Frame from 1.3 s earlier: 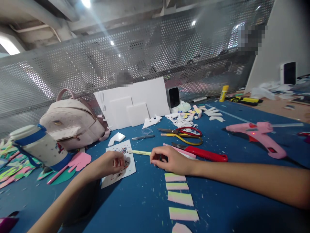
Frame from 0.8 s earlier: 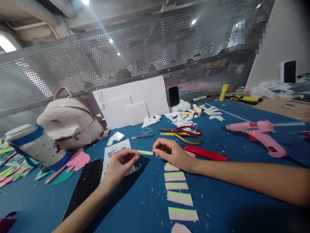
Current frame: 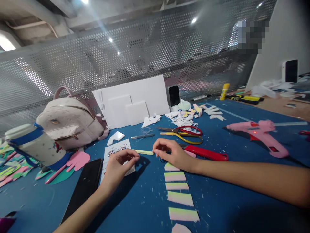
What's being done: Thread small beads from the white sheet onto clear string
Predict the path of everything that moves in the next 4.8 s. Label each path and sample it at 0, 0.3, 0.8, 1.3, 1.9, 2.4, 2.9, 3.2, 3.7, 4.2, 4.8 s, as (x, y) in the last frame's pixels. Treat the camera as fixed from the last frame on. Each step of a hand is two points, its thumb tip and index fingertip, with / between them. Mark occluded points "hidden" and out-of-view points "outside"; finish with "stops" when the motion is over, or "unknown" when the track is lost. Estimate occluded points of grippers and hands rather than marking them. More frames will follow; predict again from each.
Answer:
clear string: (153, 152) (153, 152) (153, 152) (153, 152) (153, 153) (152, 156) (150, 165) (151, 166) (152, 160) (151, 163) (150, 164)
left hand: (139, 157)/(139, 157) (139, 157)/(138, 157) (138, 156)/(138, 156) (138, 156)/(138, 155) (139, 157)/(138, 158) (139, 159)/(141, 161) (148, 164)/(147, 168) (149, 165)/(148, 169) (149, 167)/(148, 172) (153, 175)/(152, 187) (117, 154)/(119, 157)
right hand: (154, 150)/(155, 154) (154, 151)/(155, 154) (154, 150)/(155, 154) (153, 152)/(154, 155) (153, 153)/(155, 155) (154, 157)/(154, 158) (153, 165)/(152, 166) (155, 167)/(153, 168) (156, 162)/(153, 161) (153, 164)/(153, 165) (151, 163)/(152, 166)

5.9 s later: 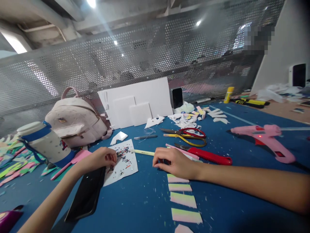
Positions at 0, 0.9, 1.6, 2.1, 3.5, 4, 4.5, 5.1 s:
clear string: (153, 166) (153, 167) (155, 156) (155, 155) (157, 156) (156, 157) (156, 159) (155, 162)
left hand: (115, 164)/(115, 166) (116, 159)/(119, 161) (141, 159)/(143, 159) (141, 160)/(141, 161) (143, 160)/(142, 163) (143, 161)/(143, 163) (142, 159)/(143, 164) (143, 164)/(144, 166)
right hand: (155, 166)/(154, 168) (155, 166)/(155, 169) (155, 156)/(158, 158) (156, 154)/(159, 157) (157, 156)/(160, 159) (157, 157)/(160, 159) (156, 159)/(158, 161) (156, 163)/(158, 164)

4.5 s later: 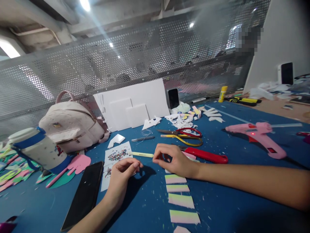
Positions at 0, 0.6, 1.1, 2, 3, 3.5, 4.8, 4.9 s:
clear string: (153, 161) (152, 164) (151, 173) (153, 169) (153, 173) (152, 169) (153, 162) (153, 162)
left hand: (139, 161)/(140, 166) (140, 166)/(141, 168) (148, 171)/(150, 177) (148, 173)/(156, 172) (153, 177)/(158, 182) (148, 179)/(154, 184) (142, 167)/(140, 166) (143, 167)/(140, 164)
right hand: (153, 160)/(156, 162) (153, 164)/(155, 166) (152, 174)/(153, 174) (155, 170)/(153, 170) (154, 171)/(152, 174) (152, 169)/(153, 171) (154, 162)/(155, 163) (154, 162)/(155, 163)

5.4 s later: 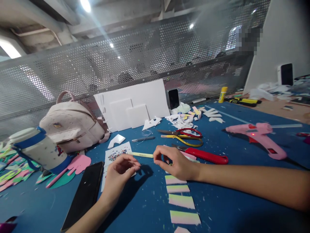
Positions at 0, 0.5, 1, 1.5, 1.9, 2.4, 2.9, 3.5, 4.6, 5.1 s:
clear string: (154, 161) (154, 162) (154, 162) (154, 161) (153, 162) (152, 168) (152, 174) (152, 168) (151, 166) (151, 165)
left hand: (138, 164)/(135, 162) (139, 166)/(136, 163) (138, 165)/(137, 163) (138, 165)/(137, 164) (138, 166)/(138, 165) (144, 170)/(147, 173) (151, 171)/(150, 179) (150, 169)/(152, 160) unknown
right hand: (156, 161)/(157, 163) (155, 162)/(156, 163) (155, 162)/(156, 163) (155, 162)/(156, 164) (155, 163)/(156, 164) (155, 169)/(155, 170) (153, 175)/(153, 174) (152, 169)/(153, 168) (152, 164)/(152, 167) (153, 164)/(152, 166)

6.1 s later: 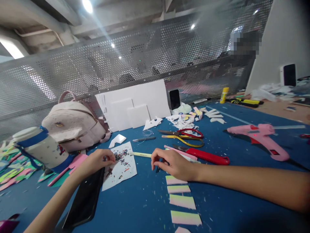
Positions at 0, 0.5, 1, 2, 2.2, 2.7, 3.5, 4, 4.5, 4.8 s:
left hand: (113, 162)/(114, 165) (114, 159)/(114, 161) (143, 166)/(142, 160) (140, 164)/(139, 156) stops

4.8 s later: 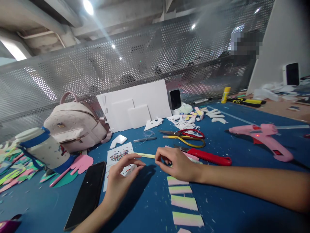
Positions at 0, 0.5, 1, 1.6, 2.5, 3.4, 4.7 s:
clear string: (155, 162) (155, 166) (154, 169) (153, 170) (153, 170) (153, 173) (155, 175)
left hand: (140, 165)/(140, 158) (144, 168)/(147, 170) (148, 170)/(150, 175) (150, 171)/(153, 176) (148, 171)/(152, 176) (149, 173)/(152, 176) (153, 176)/(156, 181)
right hand: (158, 163)/(159, 164) (158, 166)/(158, 168) (158, 169)/(158, 170) (155, 170)/(156, 170) (156, 169)/(156, 172) (156, 174)/(156, 176) (156, 173)/(155, 176)

